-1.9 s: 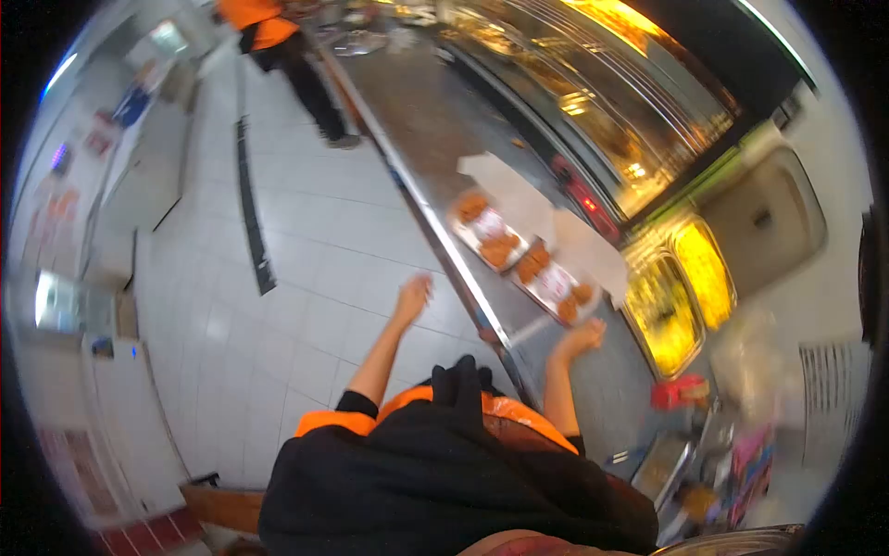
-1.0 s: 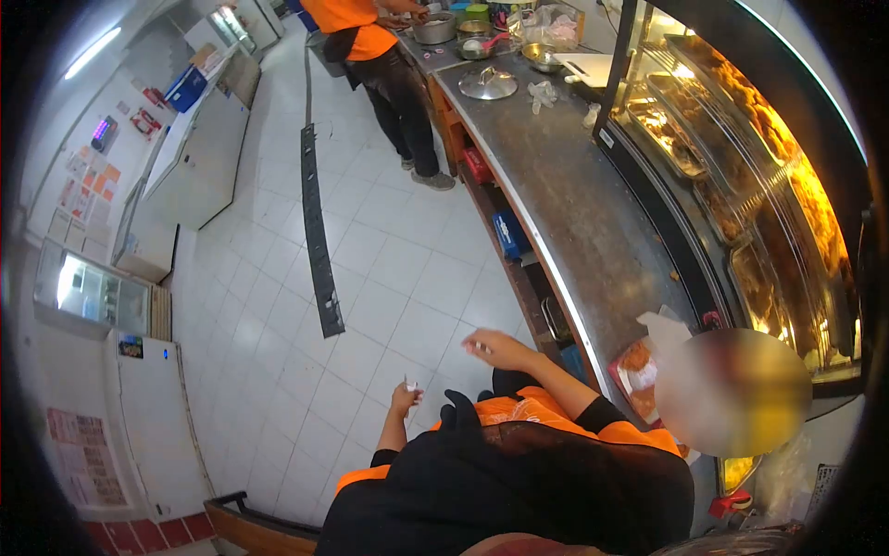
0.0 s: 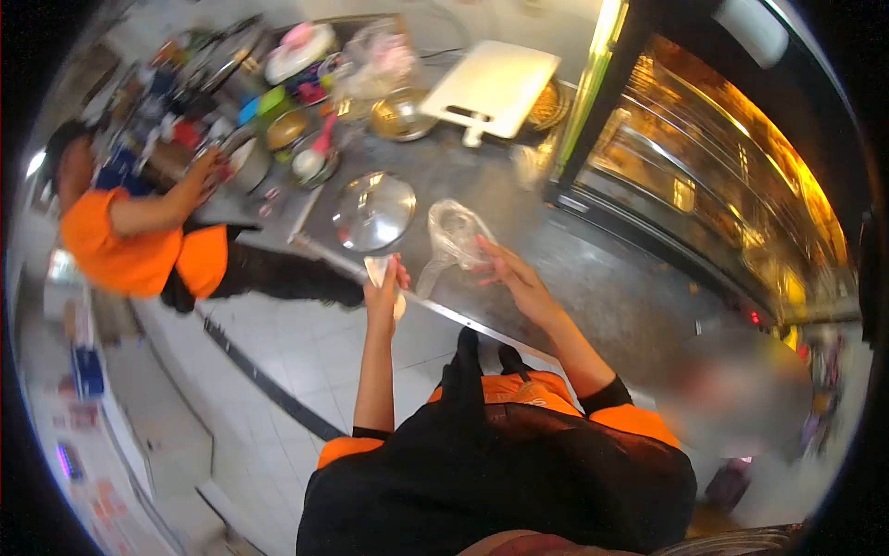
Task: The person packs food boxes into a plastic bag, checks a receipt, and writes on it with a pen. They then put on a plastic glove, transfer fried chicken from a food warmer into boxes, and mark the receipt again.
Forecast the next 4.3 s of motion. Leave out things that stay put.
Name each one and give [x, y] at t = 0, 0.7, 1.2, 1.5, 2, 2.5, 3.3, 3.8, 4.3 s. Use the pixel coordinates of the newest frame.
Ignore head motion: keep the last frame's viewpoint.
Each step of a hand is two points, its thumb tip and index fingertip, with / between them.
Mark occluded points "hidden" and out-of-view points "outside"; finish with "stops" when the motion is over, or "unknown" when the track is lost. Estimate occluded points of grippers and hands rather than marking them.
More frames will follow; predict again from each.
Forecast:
paper receipt: [383, 282] [661, 439] [733, 436] [745, 429] [793, 358] [814, 306] [781, 280] stops
clear plastic glove: [456, 236] [686, 412] [746, 386] [756, 383] [711, 401] [718, 399] [800, 311] [835, 312] [851, 332]
sliding glass warmer door: [780, 258] [780, 258] [780, 258] [780, 258] [780, 258] [788, 261] [746, 200] [745, 214] [755, 233]
fried chicken pieces: [717, 395] [717, 395] [717, 395] [719, 391] [721, 384] [728, 389] [814, 293] hidden hidden
left hand: [394, 262]/[401, 260] [657, 435]/[677, 434] [737, 428]/[747, 423] [744, 426]/[755, 421] [786, 358]/[806, 354] [816, 325]/[823, 324] [786, 293]/[797, 287] stops
right hand: [490, 265]/[472, 246] [703, 428]/[703, 400] [760, 395]/[756, 367] [784, 392]/[780, 358] [714, 394]/[723, 382] [715, 399]/[730, 381] [821, 304]/[819, 289] [841, 302]/[850, 296] [854, 317]/[857, 309]

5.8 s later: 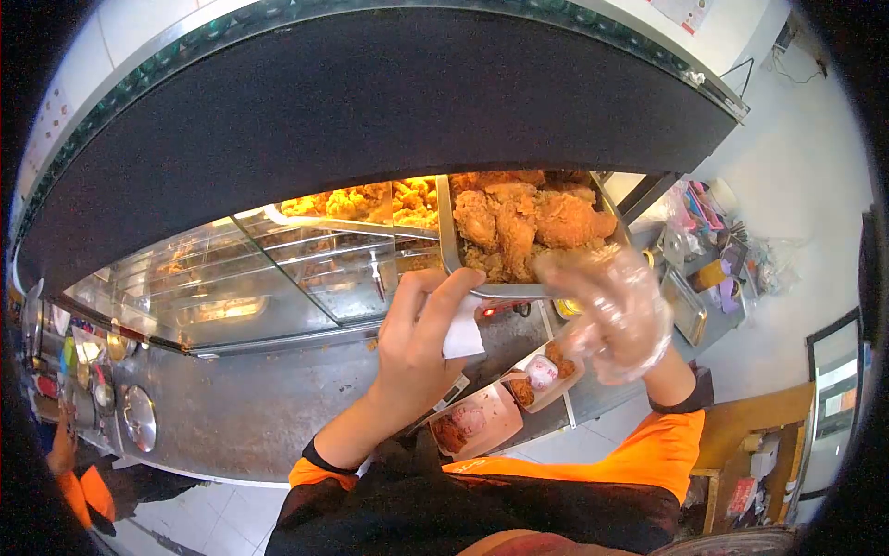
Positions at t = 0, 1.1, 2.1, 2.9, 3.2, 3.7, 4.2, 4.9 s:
paper receipt: [464, 331] [475, 320] [468, 324] hidden hidden hidden [452, 314] [453, 306]
clear plastic glove: [611, 309] [627, 246] [693, 260] [572, 426] [515, 445] [569, 367] [596, 366] [496, 315]
metal tray of fried chicken: [531, 229] [511, 259] [530, 272] hidden hidden hidden [548, 350] [526, 278]
fried chicken pieces: hidden [577, 196] [621, 202] [536, 416] [489, 407] [488, 417] stops
left hand: [468, 312]/[473, 273] [470, 313]/[472, 276] [469, 310]/[472, 278] [485, 332]/[473, 290] [477, 332]/[477, 295] [474, 332]/[476, 300] [461, 321]/[458, 287] [462, 310]/[457, 268]
right hand: [561, 319]/[556, 263] [575, 243]/[562, 226] [645, 237]/[635, 219] [543, 426]/[541, 409] [497, 439]/[495, 424] [561, 359]/[558, 341] [571, 366]/[572, 342] [459, 315]/[459, 289]

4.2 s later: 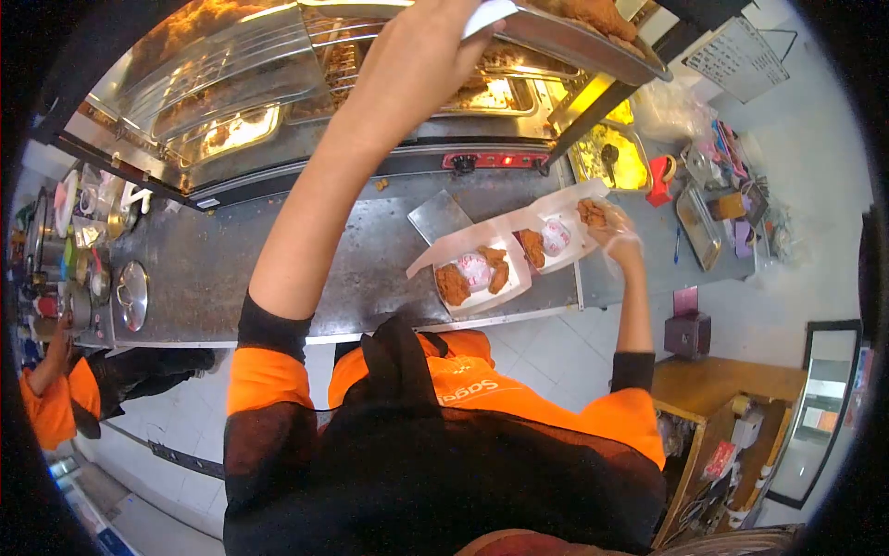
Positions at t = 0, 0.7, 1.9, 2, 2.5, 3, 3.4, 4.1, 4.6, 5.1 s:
paper receipt: [486, 17] [485, 26] [517, 67] [519, 67] [519, 67] [524, 68] [524, 63] [533, 46] [528, 44] [514, 39]
clear plastic glove: [614, 231] [521, 119] outside outside outside [604, 7] [709, 36] [665, 40] [664, 32] [687, 46]
metal tray of fried chicken: [583, 31] outside outside outside [534, 2] outside outside outside outside outside
fried chicken pieces: [593, 215] hidden outside outside hidden hidden hidden hidden hidden hidden
left hand: [495, 22]/outside [495, 33]/outside [529, 66]/[516, 19] [531, 66]/[517, 18] [532, 64]/[514, 17] [519, 80]/[516, 15] [521, 62]/[515, 18] [520, 57]/[510, 14] [520, 53]/[508, 14] [522, 41]/[501, 8]
right hand: [589, 226]/[591, 201] [482, 109]/[484, 96] outside outside outside [566, 8]/outside [654, 12]/outside [631, 18]/[627, 20] [639, 28]/[623, 10] [653, 28]/[642, 17]

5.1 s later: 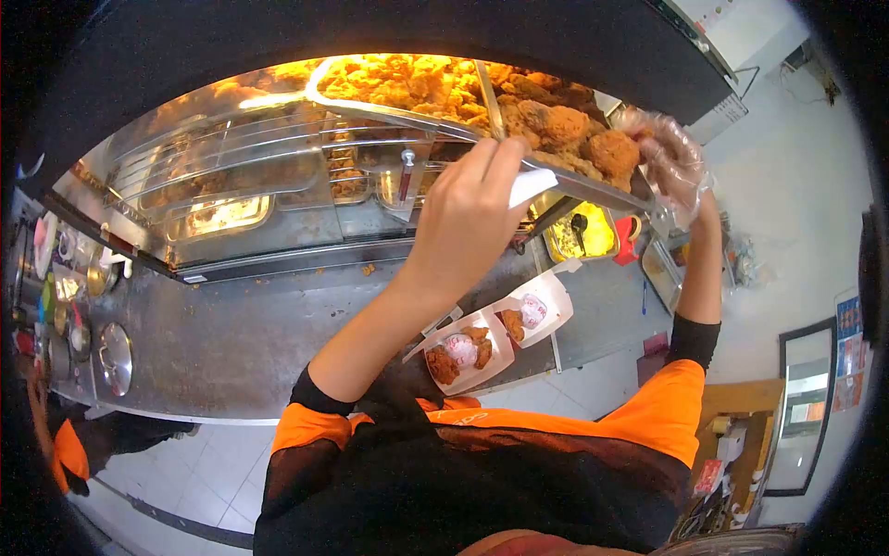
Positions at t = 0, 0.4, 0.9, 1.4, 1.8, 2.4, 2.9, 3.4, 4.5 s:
paper receipt: [531, 186] [524, 180] [522, 122] [459, 202] [409, 269] [298, 361] [101, 293] [114, 258] [490, 317]
clear plastic glove: [670, 160] [679, 179] [672, 294] [595, 311] [618, 284] [357, 360] [134, 300] hidden hidden
red and white takeaway box: [465, 352] [465, 352] [465, 352] [465, 352] [465, 352] [465, 352] [465, 352] [465, 352] [528, 320]
red and white takeaway box: [533, 310] [533, 310] [533, 310] [533, 310] [533, 310] [533, 310] [533, 310] [533, 310] [593, 299]
metal tray of fried chicken: [567, 132] [585, 141] [587, 139] hidden hidden hidden hidden hidden hidden
fried chicken pieces: hidden [639, 134] [633, 235] [546, 281] stops
left hand: [537, 187]/[521, 154] [545, 180]/[524, 151] [546, 142]/[521, 113] [547, 141]/[522, 109] [456, 276]/[438, 249] [342, 358]/[300, 340] [116, 291]/[105, 292] [121, 250]/[128, 256] [496, 316]/[479, 306]
right hand: [641, 143]/[632, 130] [669, 143]/[665, 133] [682, 248]/[661, 241] [582, 287]/[583, 288] [599, 268]/[604, 258] [359, 356]/[336, 333] [348, 407]/[335, 383] [464, 388]/[456, 379] [613, 297]/[607, 300]

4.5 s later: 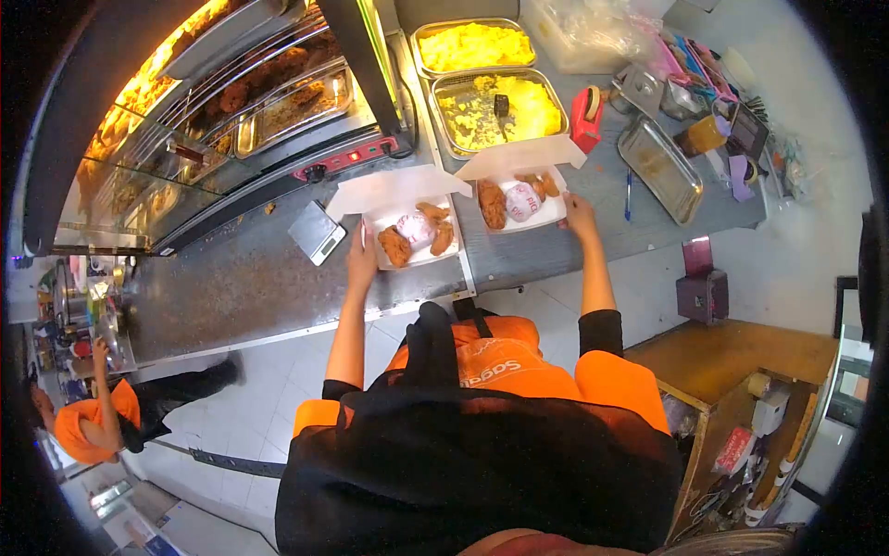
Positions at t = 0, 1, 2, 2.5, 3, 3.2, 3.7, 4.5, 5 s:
paper receipt: [364, 234] [564, 244] [691, 141] [702, 155] [603, 205] stops
blue ballpoint pen: [628, 196] [628, 196] [628, 205] [636, 210] [644, 214] [633, 221] [626, 228] [616, 233] [626, 228]
left hand: [364, 233]/[355, 224] [533, 162]/[627, 176] [701, 184]/[678, 119] [703, 198]/[693, 132] [608, 220]/[596, 189] stops
right hand: [562, 196]/[559, 201] [567, 299]/[565, 310] [644, 195]/[634, 184] [629, 204]/[626, 193] [639, 199]/[636, 195] [628, 208]/[628, 204] [614, 214]/[617, 209] [607, 217]/[611, 212] [615, 209]/[620, 208]

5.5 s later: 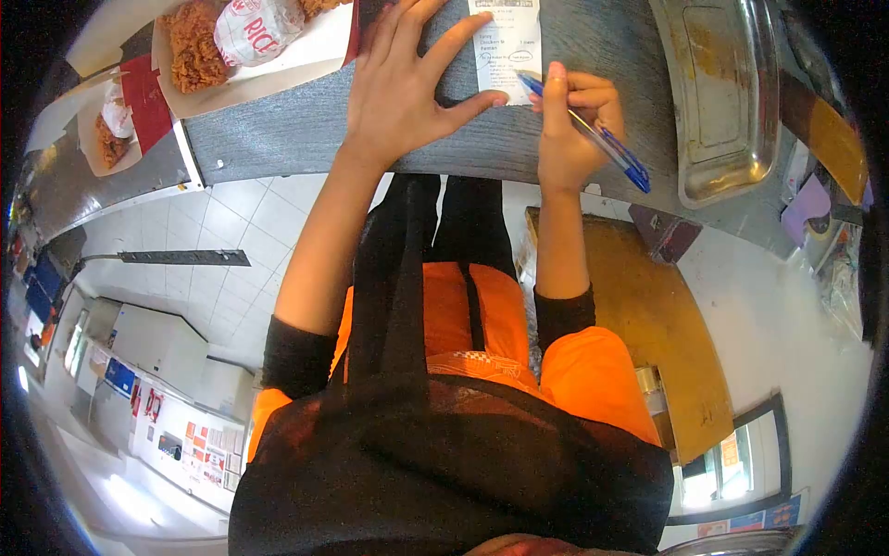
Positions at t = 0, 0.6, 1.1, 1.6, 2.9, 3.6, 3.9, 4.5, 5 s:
blue ballpoint pen: [586, 131] [592, 138] [582, 142] [598, 147] [537, 57] outside stops
right hand: [545, 71]/[565, 100] [560, 75]/[567, 106] [545, 78]/[559, 110] [579, 84]/[575, 114] outside unknown

